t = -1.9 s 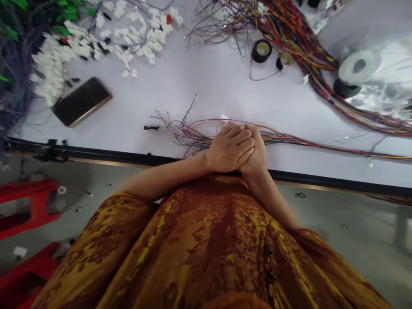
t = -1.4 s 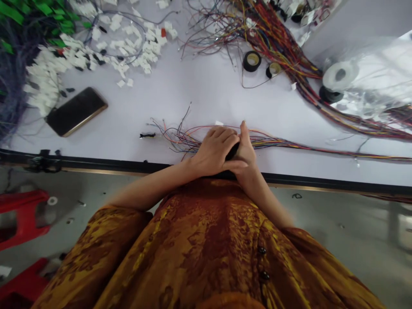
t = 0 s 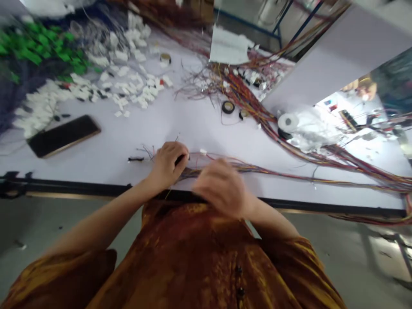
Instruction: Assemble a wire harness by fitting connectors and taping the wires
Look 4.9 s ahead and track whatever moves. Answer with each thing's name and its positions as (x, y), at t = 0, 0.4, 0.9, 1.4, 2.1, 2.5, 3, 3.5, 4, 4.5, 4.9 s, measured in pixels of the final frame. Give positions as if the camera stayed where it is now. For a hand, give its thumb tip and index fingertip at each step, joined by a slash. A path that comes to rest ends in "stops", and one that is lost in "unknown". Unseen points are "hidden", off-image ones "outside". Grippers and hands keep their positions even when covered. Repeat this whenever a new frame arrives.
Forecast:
large black tape roll: (180, 160) (174, 161) (167, 157) (163, 159) (175, 122) (170, 122) stops
left hand: (187, 156)/(185, 161) (183, 156)/(183, 162) (178, 154)/(179, 160) (174, 153)/(177, 159) (189, 125)/(181, 114) (200, 174)/(200, 172) (194, 164)/(188, 166) (204, 177)/(205, 167) (203, 176)/(199, 174) (192, 165)/(194, 162) (213, 173)/(212, 170)
right hand: (198, 190)/(194, 198) outside outside outside (259, 152)/(257, 154) (256, 176)/(253, 176) (231, 185)/(229, 183) (234, 182)/(232, 181) (224, 178)/(219, 180) (235, 176)/(233, 182) (230, 177)/(231, 181)

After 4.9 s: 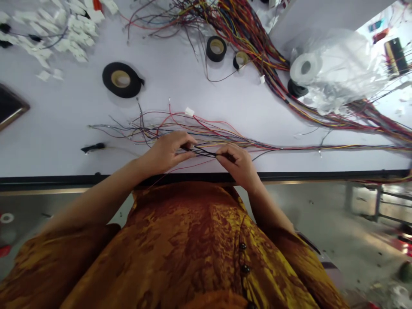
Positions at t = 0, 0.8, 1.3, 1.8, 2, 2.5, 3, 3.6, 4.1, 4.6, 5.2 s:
left hand: (196, 152)/(195, 148) (192, 135)/(189, 137) (198, 149)/(195, 133) (198, 150)/(196, 150) (202, 150)/(201, 151) (182, 137)/(187, 129) (181, 147)/(191, 147) (193, 147)/(193, 144) (218, 139)/(218, 138) (200, 130)/(203, 128) (208, 139)/(210, 134)
right hand: (218, 156)/(218, 160) (217, 149)/(217, 150) (214, 152)/(212, 152) (214, 151)/(214, 153) (214, 150)/(214, 153) (210, 153)/(209, 150) (232, 136)/(230, 142) (219, 156)/(224, 144) (212, 166)/(216, 151) (213, 155)/(215, 150) (226, 150)/(218, 140)

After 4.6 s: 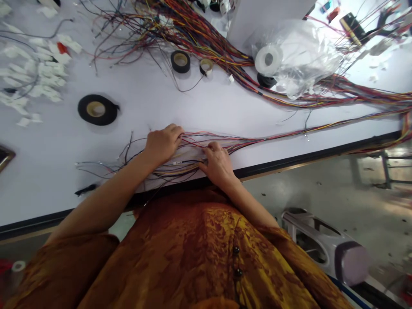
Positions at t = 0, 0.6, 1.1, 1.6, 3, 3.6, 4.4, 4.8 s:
multicolored wire harness with white connector: (209, 148) (213, 147) (207, 144) (204, 145) (203, 138) (202, 138) (203, 141) (203, 141)
left hand: (182, 139)/(185, 136) (191, 146)/(192, 141) (164, 140)/(177, 133) (177, 134)/(178, 122) (161, 128)/(170, 129) (164, 131)/(174, 131) (174, 136)/(184, 133) (175, 133)/(185, 131)
right hand: (199, 160)/(201, 154) (210, 153)/(200, 145) (212, 151)/(206, 154) (205, 143)/(199, 146) (179, 131)/(181, 137) (180, 131)/(183, 139) (179, 135)/(187, 144) (183, 137)/(187, 145)

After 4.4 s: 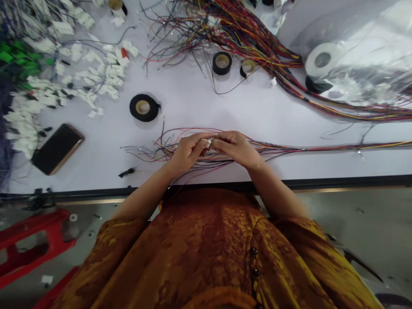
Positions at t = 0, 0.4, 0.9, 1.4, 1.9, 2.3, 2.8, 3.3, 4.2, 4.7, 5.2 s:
large black tape roll: (144, 107) (144, 107) (144, 107) (144, 107) (154, 89) (228, 114) (201, 143) (237, 123) (214, 145) (202, 149) (224, 155)
multicolored wire harness with white connector: (235, 149) (235, 150) (235, 150) (224, 142) (213, 143) (228, 143) (237, 143) (237, 148) (246, 145) (238, 147) (249, 144)
left hand: (208, 142)/(216, 138) (210, 139)/(218, 137) (206, 142)/(206, 135) (198, 134)/(201, 132) (195, 127)/(201, 129) (203, 125)/(205, 126) (207, 124)/(205, 126) (205, 136)/(204, 133) (217, 161)/(223, 160) (214, 174)/(222, 172) (220, 129)/(212, 129)
right hand: (212, 141)/(218, 150) (215, 143)/(217, 151) (214, 146)/(212, 142) (206, 134)/(205, 122) (160, 89)/(163, 85) (225, 111)/(230, 111) (211, 159)/(205, 156) (233, 128)/(234, 111) (214, 138)/(219, 136) (195, 147)/(197, 138) (230, 168)/(229, 147)

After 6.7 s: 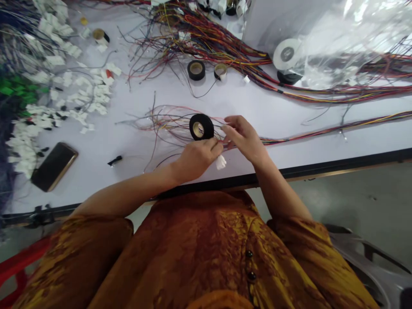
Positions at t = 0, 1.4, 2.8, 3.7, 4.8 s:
large black tape roll: (202, 128) (199, 140) (218, 125) (230, 144) hidden
multicolored wire harness with white connector: (232, 141) (225, 145) (225, 139) (225, 139) (219, 126)
left hand: (214, 150)/(219, 150) (207, 158)/(208, 160) (203, 131)/(200, 134) (217, 139)/(209, 139) (163, 142)/(162, 137)
right hand: (220, 131)/(221, 126) (193, 136)/(187, 136) (225, 136)/(227, 139) (219, 142)/(219, 139) (237, 100)/(234, 105)

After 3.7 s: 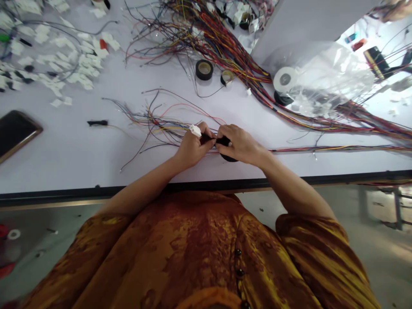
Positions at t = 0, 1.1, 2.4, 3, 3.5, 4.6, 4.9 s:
large black tape roll: (227, 149) hidden (252, 119) stops
multicolored wire harness with white connector: (225, 143) (222, 130) (218, 145) (232, 147) (212, 149) (204, 140) (202, 143)
small black tape scrap: (97, 123) (97, 123) (51, 127) (57, 128) stops
left hand: (218, 142)/(210, 140) (158, 134)/(158, 129) (53, 127)/(60, 116) (183, 156)/(182, 155) (156, 179)/(148, 174) (134, 152)/(125, 139) (140, 133)/(140, 135)
right hand: (219, 144)/(219, 142) (245, 109)/(241, 113) (239, 123)/(236, 120) (293, 96)/(288, 96) (201, 106)/(204, 109) (211, 104)/(215, 110) (201, 116)/(206, 119)

